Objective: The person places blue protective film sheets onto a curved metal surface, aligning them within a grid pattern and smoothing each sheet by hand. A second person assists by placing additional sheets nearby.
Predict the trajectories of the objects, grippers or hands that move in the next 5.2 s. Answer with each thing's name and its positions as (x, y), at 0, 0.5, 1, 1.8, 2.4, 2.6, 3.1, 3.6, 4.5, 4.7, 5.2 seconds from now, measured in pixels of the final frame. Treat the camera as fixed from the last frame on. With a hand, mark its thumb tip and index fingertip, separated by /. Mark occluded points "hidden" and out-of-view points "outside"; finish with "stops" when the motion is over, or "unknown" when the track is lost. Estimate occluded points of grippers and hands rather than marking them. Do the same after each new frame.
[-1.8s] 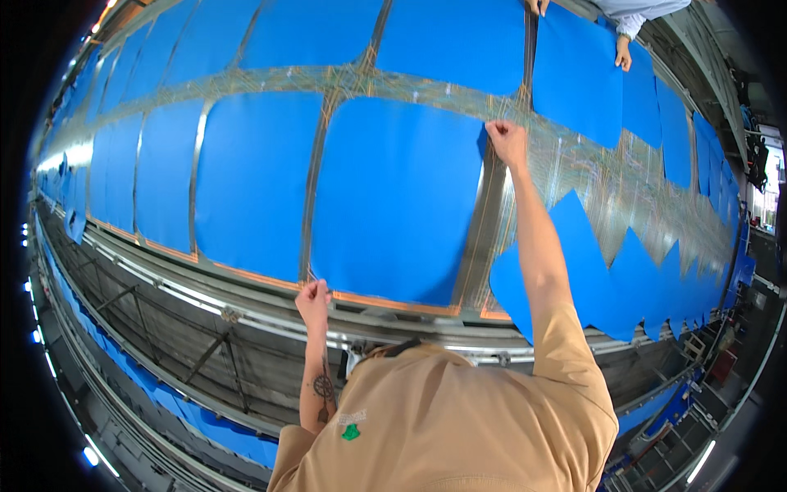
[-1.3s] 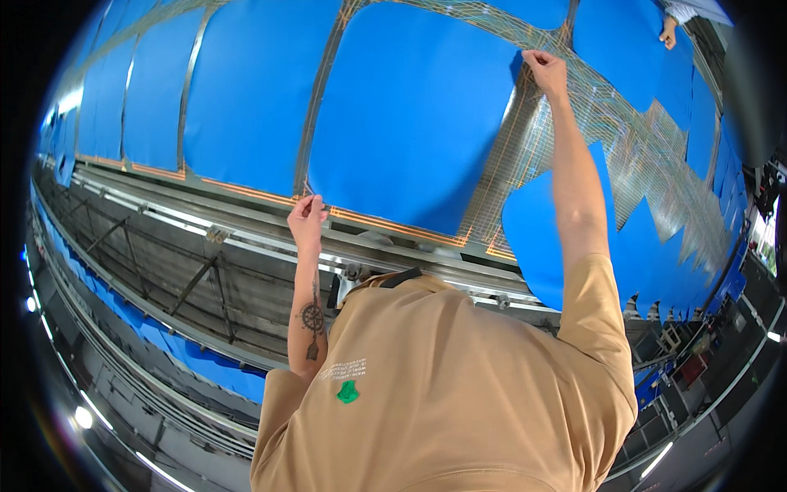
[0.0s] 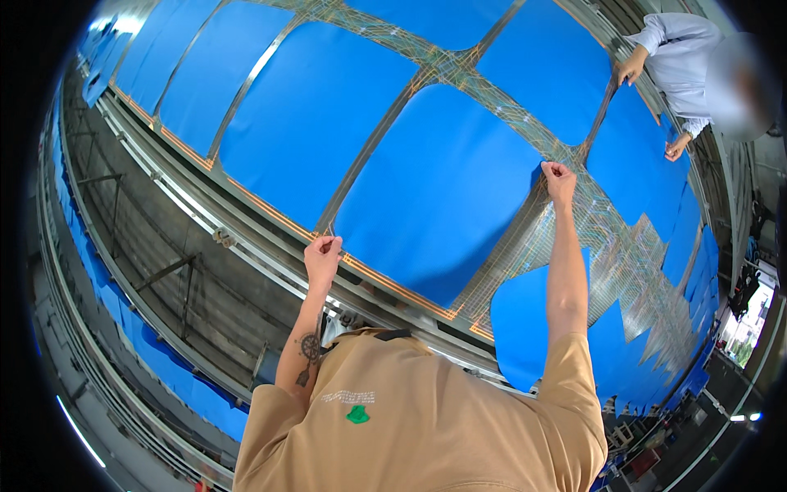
blue film sheet: (433, 191) (448, 188) (448, 188) (437, 191) (436, 190) (451, 198) (442, 189) stops
blue film sheet: (539, 320) (539, 320) (539, 320) (539, 320) (539, 320) (539, 320) (539, 320) (539, 320) (539, 320) (532, 305) (536, 312)
left hand: (339, 238)/(338, 239) (379, 236)/(370, 227) (454, 124)/(457, 97) (334, 232)/(326, 228) (346, 230)/(338, 231) (381, 245)/(374, 243) (314, 230)/(306, 223) (385, 187)/(376, 162) (411, 288)/(392, 269) (477, 331)/(470, 330) (524, 347)/(510, 356)
right hand: (544, 161)/(546, 165) (525, 179)/(537, 170) (476, 130)/(495, 108) (438, 163)/(459, 139) (431, 181)/(445, 154) (431, 182)/(445, 155) (361, 257)/(358, 227) (344, 244)/(353, 207) (545, 329)/(557, 322) (583, 306)/(593, 301) (580, 292)/(586, 291)

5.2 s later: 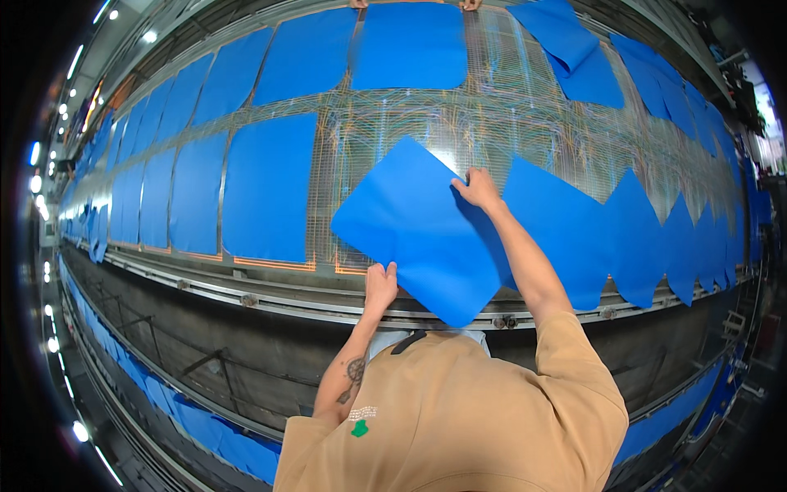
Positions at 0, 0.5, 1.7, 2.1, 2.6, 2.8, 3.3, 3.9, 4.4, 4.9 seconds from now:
blue film sheet: (421, 231) (409, 201) (387, 182) (385, 190) (384, 187) (379, 189) stops
left hand: (398, 265)/(394, 282) (337, 238)/(348, 253) (322, 248)/(326, 249) (323, 246)/(324, 248) (319, 246)/(321, 254) stops
right hand: (453, 182)/(470, 178) (483, 156)/(461, 150) (448, 109)/(449, 113) (445, 117)/(451, 118) stops

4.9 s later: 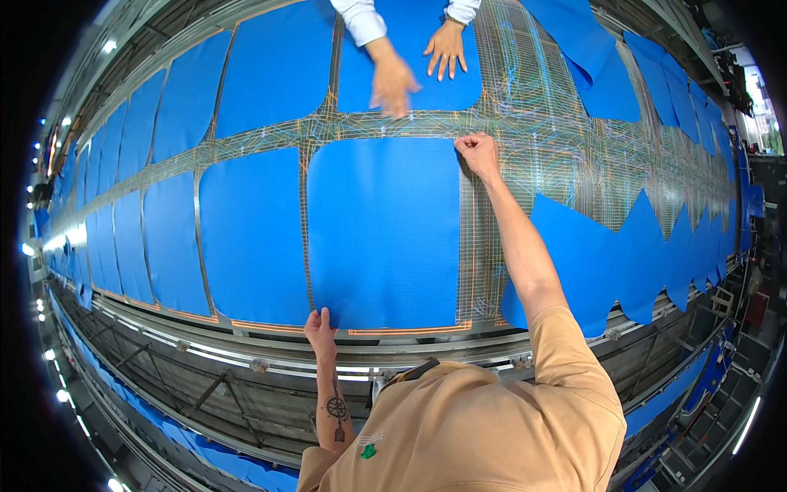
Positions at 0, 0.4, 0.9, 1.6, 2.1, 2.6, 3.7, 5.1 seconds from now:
blue film sheet: (385, 232) (385, 232) (386, 232) (402, 226) (404, 219) (384, 230) stops
left hand: (323, 308)/(328, 314) (325, 308)/(329, 314) (329, 308)/(332, 309) (364, 316)/(364, 303) (380, 313)/(381, 300) (336, 317)/(338, 315) (344, 321)/(349, 324) (346, 321)/(350, 323)

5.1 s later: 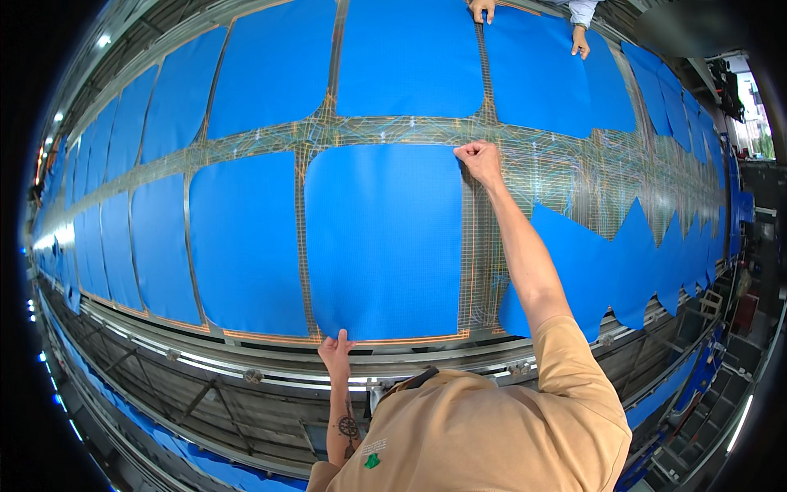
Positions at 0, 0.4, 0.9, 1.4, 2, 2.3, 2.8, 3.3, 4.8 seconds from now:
blue film sheet: (385, 241) (385, 239) (385, 240) (386, 240) (398, 231) (383, 234) (394, 229) (382, 241) (385, 239)
left hand: (342, 330)/(346, 332) (343, 330)/(347, 332) (346, 330)/(349, 329) (350, 329)/(352, 326) (335, 329)/(324, 326) (342, 324)/(330, 320) (365, 326)/(358, 319) (336, 331)/(334, 330) (344, 328)/(350, 342)
right hand: (455, 151)/(462, 154) (455, 150)/(462, 155) (457, 149)/(466, 156) (460, 147)/(471, 155) (465, 145)/(471, 149) (469, 145)/(475, 149) (476, 145)/(481, 149) (474, 141)/(480, 143) (466, 141)/(472, 145)

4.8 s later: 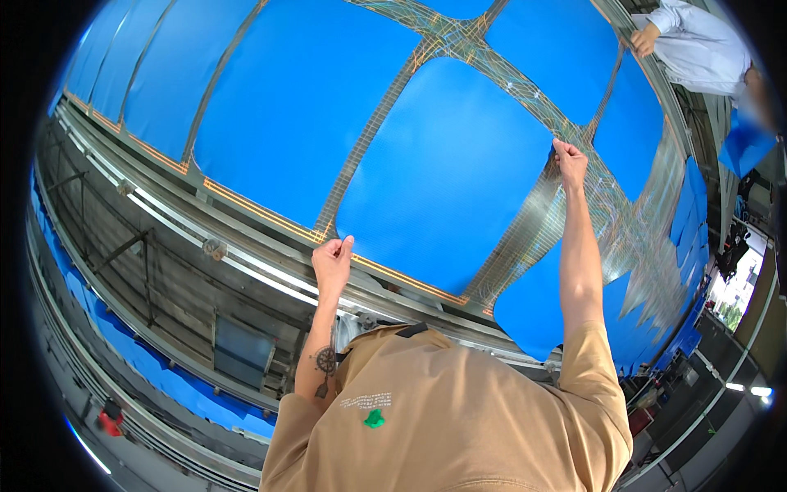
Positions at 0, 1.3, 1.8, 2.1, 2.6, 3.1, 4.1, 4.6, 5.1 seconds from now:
left hand: (350, 238)/(347, 255) (350, 239)/(348, 250) (342, 236)/(343, 242) (342, 236)/(342, 241) (343, 236)/(343, 241) (343, 235)/(344, 242) (343, 235)/(342, 240) stops

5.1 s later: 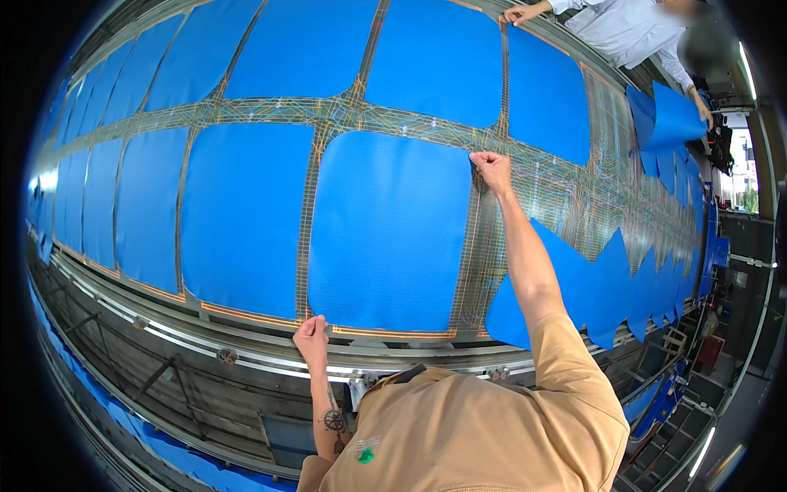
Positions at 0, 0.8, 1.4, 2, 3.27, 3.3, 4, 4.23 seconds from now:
left hand: (321, 316)/(323, 319) (319, 316)/(321, 318) (317, 316)/(321, 319) (319, 316)/(320, 318) (320, 311)/(322, 313) (320, 311)/(322, 313) (360, 296)/(352, 288) (389, 234)/(387, 205)
right hand: (471, 154)/(473, 157) (468, 156)/(471, 160) (468, 155)/(472, 159) (469, 155)/(472, 159) (474, 152)/(477, 155) (474, 152)/(477, 155) (451, 185)/(456, 170) (397, 253)/(390, 225)

